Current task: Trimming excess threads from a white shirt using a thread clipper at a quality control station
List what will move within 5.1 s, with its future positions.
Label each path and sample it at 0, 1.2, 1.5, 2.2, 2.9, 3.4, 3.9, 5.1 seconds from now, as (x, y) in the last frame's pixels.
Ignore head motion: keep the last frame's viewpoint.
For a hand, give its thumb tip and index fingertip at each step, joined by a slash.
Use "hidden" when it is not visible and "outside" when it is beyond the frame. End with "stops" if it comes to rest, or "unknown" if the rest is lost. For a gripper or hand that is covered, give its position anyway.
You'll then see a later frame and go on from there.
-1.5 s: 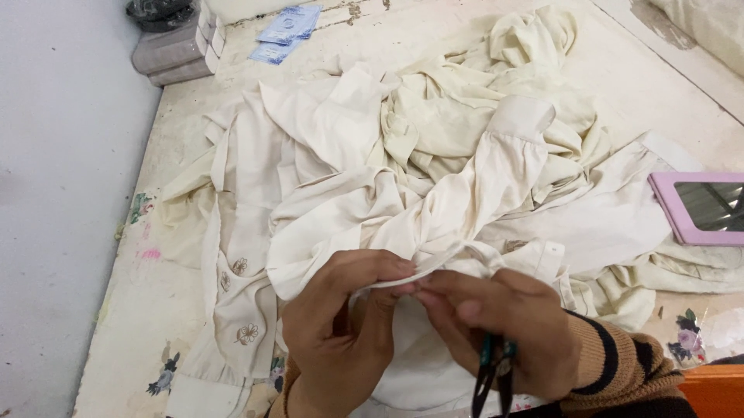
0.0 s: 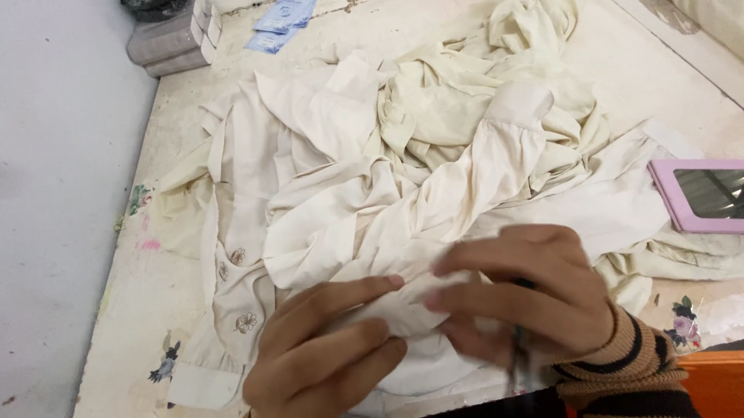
teal and black thread clipper: (520, 348) (544, 358) (495, 285) (543, 334) (513, 388) (461, 314) (519, 379) (511, 316)
white shirt with collar label: (407, 273) (390, 282) (381, 284) (386, 280) (387, 278) (376, 285) (376, 280) (381, 275)
left hand: (400, 346)/(406, 346) (413, 343)/(422, 357) (414, 338)/(412, 349) (377, 341)/(374, 382) (398, 325)/(401, 350) (355, 325)/(369, 372) (363, 344)/(370, 368) (369, 348)/(370, 349)
right hand: (434, 318)/(430, 294) (467, 323)/(472, 317) (510, 300)/(474, 248) (477, 331)/(487, 275) (453, 364)/(442, 348) (495, 310)/(441, 297) (423, 363)/(445, 329) (496, 310)/(477, 265)

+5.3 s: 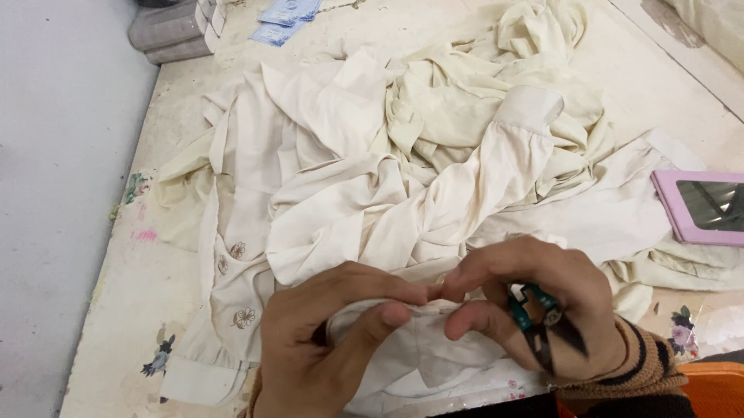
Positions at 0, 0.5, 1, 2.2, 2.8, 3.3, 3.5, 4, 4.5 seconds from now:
teal and black thread clipper: (539, 318) (530, 376) (564, 294) hidden (503, 354) (538, 373) (517, 353) (597, 384) (557, 249)
white shirt with collar label: (413, 273) (419, 276) (429, 280) (416, 291) (406, 281) (404, 278) (412, 277) (407, 270) (414, 274)
left hand: (410, 307)/(421, 296) (409, 290)/(407, 251) (405, 290)/(398, 252) (358, 255)/(350, 233) (412, 313)/(307, 179) (397, 311)/(267, 188) (410, 305)/(288, 185) (382, 270)/(290, 175) (386, 290)/(382, 268)
right hand: (454, 324)/(462, 278) (441, 316)/(462, 302) (488, 296)/(521, 245) (425, 390)/(442, 359) (452, 301)/(466, 278) (443, 330)/(446, 299) (472, 300)/(449, 292) (532, 295)/(522, 315) (515, 224)/(497, 226)

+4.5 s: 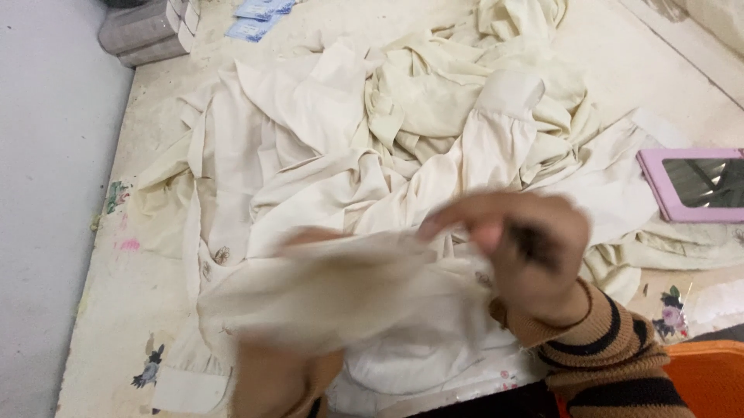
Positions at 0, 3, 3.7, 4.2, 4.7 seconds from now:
teal and black thread clipper: (529, 244) hidden (429, 143) (588, 34) (398, 116)
white shirt with collar label: (384, 279) (407, 193) (400, 215) (418, 209) (340, 134)
left hand: (357, 296)/(352, 274) (165, 197)/(146, 159) (324, 180)/(342, 178) (477, 153)/(451, 176) unknown

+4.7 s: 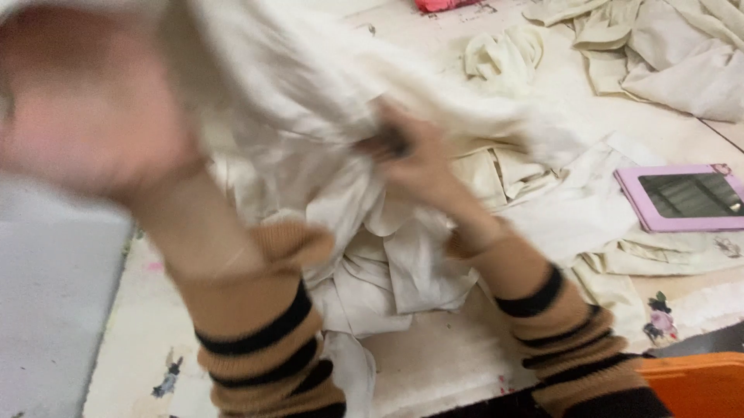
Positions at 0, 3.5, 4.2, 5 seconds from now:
teal and black thread clipper: (384, 142) (424, 214) hidden (424, 253)
white shirt with collar label: (337, 151) hidden hidden (338, 201)
right hand: (381, 165)/(361, 110) (383, 224)/(380, 239) (427, 272)/(444, 281) (411, 253)/(423, 231)

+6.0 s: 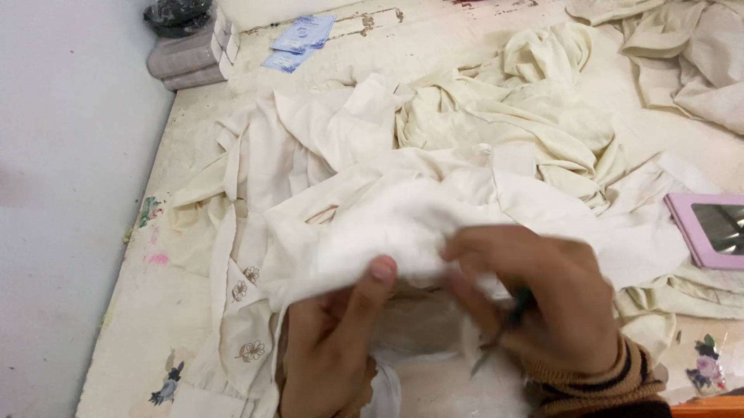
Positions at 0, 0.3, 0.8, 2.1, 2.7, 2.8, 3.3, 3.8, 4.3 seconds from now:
teal and black thread clipper: (511, 319) (577, 289) (558, 296) (633, 374) (611, 398) (575, 326) (568, 291) (635, 400) (658, 370)
white shirt with collar label: (413, 232) (413, 229) (428, 241) (463, 247) (466, 234) (466, 234) (470, 235) (467, 239) (452, 233)
left hand: (385, 258)/(388, 265) (424, 379)/(417, 388) (488, 336)/(468, 356) (421, 308)/(445, 310) (416, 291)/(448, 294) (425, 296)/(462, 293) (434, 298)/(458, 310) (428, 298)/(454, 309) (427, 282)/(457, 295)
right hand: (448, 291)/(464, 277) (502, 264)/(494, 265) (472, 310)/(512, 285) (509, 302)/(502, 289) (547, 408)/(540, 335) (622, 394)/(549, 267) (512, 324)/(502, 279) (525, 383)/(532, 317) (558, 327)/(565, 301)

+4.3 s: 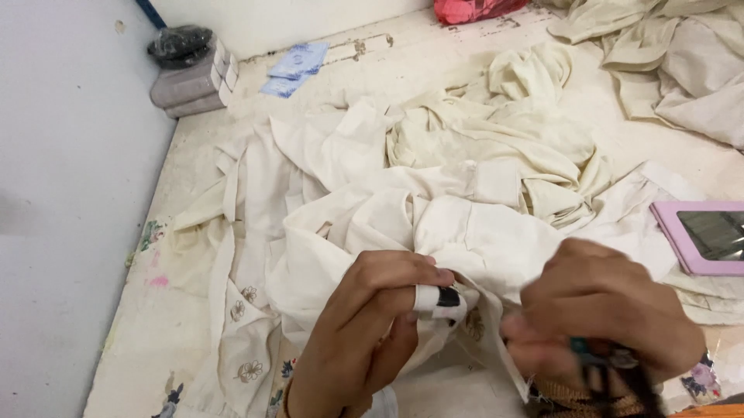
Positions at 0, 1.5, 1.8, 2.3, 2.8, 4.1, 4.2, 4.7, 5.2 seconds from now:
teal and black thread clipper: (607, 369) hidden (575, 375) (534, 319) (564, 324) (554, 316) (542, 312) (562, 382) (517, 386)
white shirt with collar label: (424, 250) (407, 248) (415, 249) (422, 252) (420, 255) (428, 262) (426, 254) (426, 251) (410, 248)
left hand: (403, 295)/(430, 306) (405, 301)/(427, 304) (404, 312)/(427, 316) (413, 319)/(420, 334) (419, 320)/(426, 325) (397, 309)/(406, 317) (392, 314)/(407, 323) (417, 298)/(405, 295) (419, 301)/(417, 297)
right hand: (521, 333)/(527, 309) (573, 394)/(551, 392) (504, 357)/(526, 319) (515, 322)/(471, 309) (510, 360)/(506, 327) (481, 330)/(470, 306) (460, 315)/(457, 297) (455, 338)/(453, 320) (511, 372)/(499, 343)

